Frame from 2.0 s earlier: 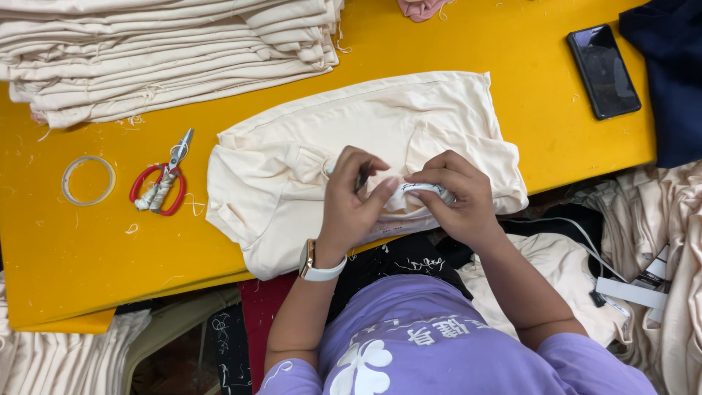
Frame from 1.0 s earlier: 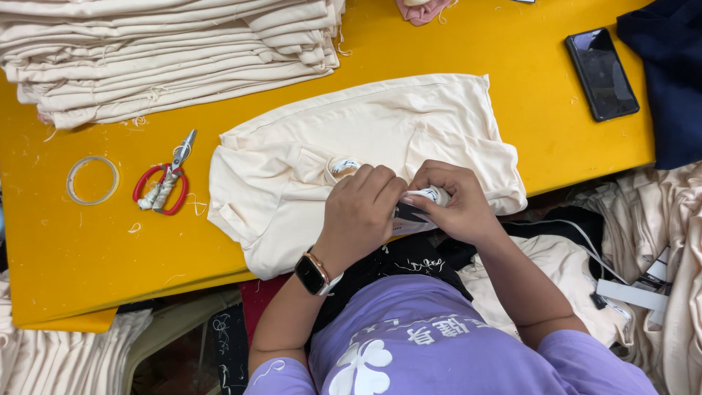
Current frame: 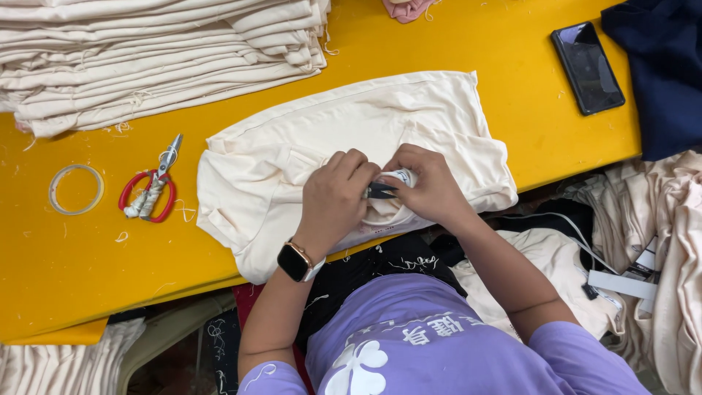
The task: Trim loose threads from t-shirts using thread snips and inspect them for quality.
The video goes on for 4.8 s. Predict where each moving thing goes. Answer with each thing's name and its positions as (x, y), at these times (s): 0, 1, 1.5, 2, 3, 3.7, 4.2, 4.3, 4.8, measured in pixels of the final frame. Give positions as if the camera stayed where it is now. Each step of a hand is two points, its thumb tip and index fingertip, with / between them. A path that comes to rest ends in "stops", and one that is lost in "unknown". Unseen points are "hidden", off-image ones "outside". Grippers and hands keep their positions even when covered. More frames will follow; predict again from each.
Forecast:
cream t-shirt with logo print: (353, 148) (357, 169) (359, 169) (355, 168) (357, 170) (360, 168) stops
black thread snips: (375, 190) (349, 134) (326, 134) (286, 142) (395, 161) (374, 166) (383, 166) (381, 163) (305, 101)
left hand: (363, 173)/(375, 173) (333, 134)/(345, 129) (349, 128)/(353, 134) (310, 130)/(304, 127) (392, 145)/(389, 144) (380, 174)/(375, 155) (380, 171)/(382, 158) (378, 167)/(379, 155) (298, 106)/(307, 86)
right hand: (380, 179)/(385, 175) (364, 131)/(365, 124) (363, 137)/(365, 131) (400, 137)/(401, 130) (403, 159)/(406, 159) (403, 186)/(408, 179) (399, 180)/(402, 172) (399, 176)/(401, 168) (410, 147)/(401, 137)

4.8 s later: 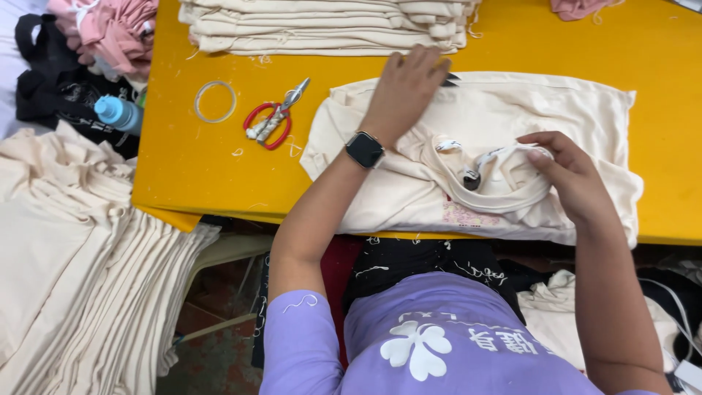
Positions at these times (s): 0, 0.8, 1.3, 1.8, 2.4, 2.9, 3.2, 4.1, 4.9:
cream t-shirt with logo print: (472, 159) (464, 152) (462, 147) (461, 150) (468, 149) (470, 160) (470, 162) (480, 163) (474, 170)
black thread snips: (443, 77) (293, 79) stops
left hand: (428, 82)/(445, 64) (473, 137)/(473, 137) (509, 163)/(502, 182) (511, 167)/(504, 187) (555, 201)/(531, 196) (542, 98)/(519, 100) (561, 89)/(536, 93) (440, 213)/(446, 202) (358, 155)/(364, 155)
right hand: (531, 153)/(524, 140) (532, 174)/(538, 153) (524, 184)/(538, 162) (527, 189)/(535, 170) (534, 175)/(551, 156) (565, 181)/(530, 182) (550, 186)/(526, 183) (454, 226)/(440, 207) (453, 178)/(431, 171)

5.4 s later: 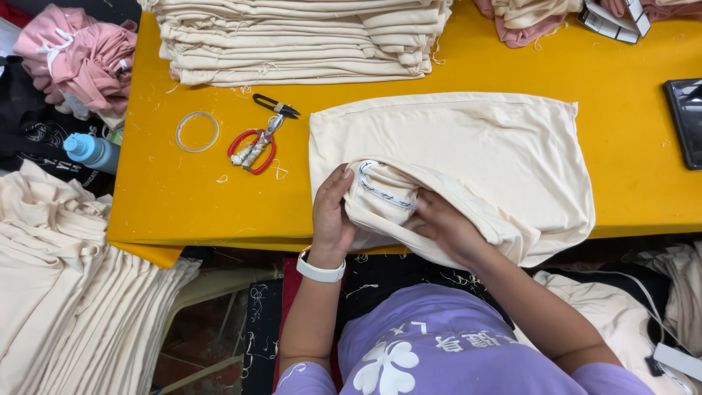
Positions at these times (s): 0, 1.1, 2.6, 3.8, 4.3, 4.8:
cream t-shirt with logo print: (454, 176) (483, 204) (449, 151) (440, 161) (446, 150) (445, 153)
left hand: (349, 171)/(358, 165) (329, 159)/(339, 157) (580, 99)/(560, 56) (438, 115)/(420, 93) (441, 156)/(440, 146) (446, 172)/(445, 168)
right hand: (423, 205)/(410, 191) (590, 341)/(610, 327) (614, 94)/(645, 76) (516, 100)/(505, 80) (489, 126)/(488, 117) (457, 152)/(464, 148)

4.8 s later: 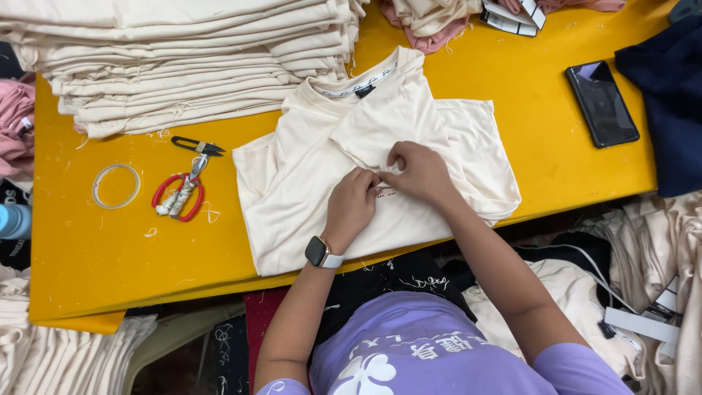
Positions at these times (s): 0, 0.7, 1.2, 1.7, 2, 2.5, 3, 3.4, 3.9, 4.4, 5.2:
cream t-shirt with logo print: (375, 170) (377, 173) (370, 178) (365, 177) (367, 176) (371, 187) (368, 185) stops
red-handled scissors: (184, 189) (184, 189) (184, 189) (184, 189) (184, 189) (184, 189) (184, 189) (189, 185) (176, 211) (387, 218) (397, 230)
left hand: (378, 189)/(377, 185) (347, 139)/(344, 130) (357, 172)/(355, 164) (346, 190)/(344, 159) (357, 198)/(347, 163) (403, 231)/(394, 204) (388, 246)/(392, 224) (186, 197)/(172, 189) (193, 235)/(172, 212) (403, 229)/(390, 216) (391, 255)/(389, 241)
right hand: (386, 167)/(393, 161) (424, 180)/(430, 169) (502, 170)/(488, 165) (517, 174)/(506, 157) (528, 173)/(503, 158) (538, 177)/(518, 208) (515, 196)/(510, 144) (407, 203)/(439, 138) (408, 202)/(417, 168) (416, 209)/(430, 175) (427, 207)/(445, 179)

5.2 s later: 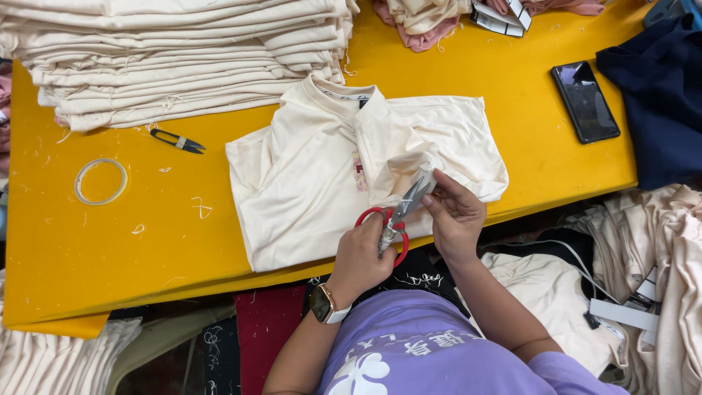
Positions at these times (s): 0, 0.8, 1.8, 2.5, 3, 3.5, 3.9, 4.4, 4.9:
cream t-shirt with logo print: (362, 176) (362, 177) (360, 176) (362, 176) (362, 175) (361, 176) (361, 175) (384, 163) (387, 165)
red-handled scissors: (394, 221) (399, 226) (402, 223) (404, 221) (390, 210) (403, 224) (359, 212) (172, 189) (157, 212)
left hand: (387, 246)/(385, 233) (391, 250)/(392, 235) (396, 249)/(395, 236) (401, 251)/(400, 234) (397, 237)/(397, 213) (399, 253)/(397, 239) (368, 235)/(352, 206) (173, 188)/(172, 194) (264, 95)/(270, 88)
right hand: (422, 198)/(439, 171) (431, 194)/(443, 172) (425, 197)/(445, 167) (424, 196)/(442, 165) (429, 193)/(441, 165) (428, 197)/(444, 165) (427, 185)/(439, 155) (533, 131)/(532, 122) (310, 96)/(319, 70)

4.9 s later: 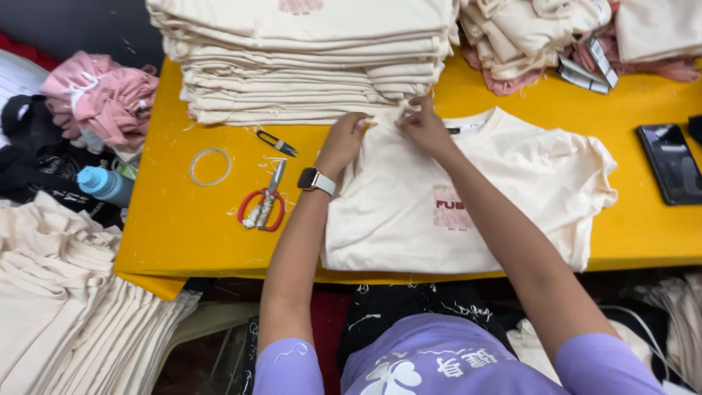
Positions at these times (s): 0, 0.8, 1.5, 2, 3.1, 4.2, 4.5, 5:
cream t-shirt with logo print: (461, 197) (452, 184) (450, 186) (463, 191) (468, 194) stops
left hand: (361, 120)/(365, 115) (303, 135)/(290, 141) (300, 122)/(288, 131) (363, 113)/(361, 93) (429, 186)/(436, 182) (384, 231)/(384, 201) (385, 235)/(383, 203) (403, 246)/(416, 225)
right hand: (401, 126)/(413, 105) (407, 123)/(414, 86) (353, 168)/(373, 128) (387, 171)/(395, 129) (466, 220)/(460, 222) (539, 216)/(521, 205) (540, 220)/(518, 206) (551, 211)/(527, 217)

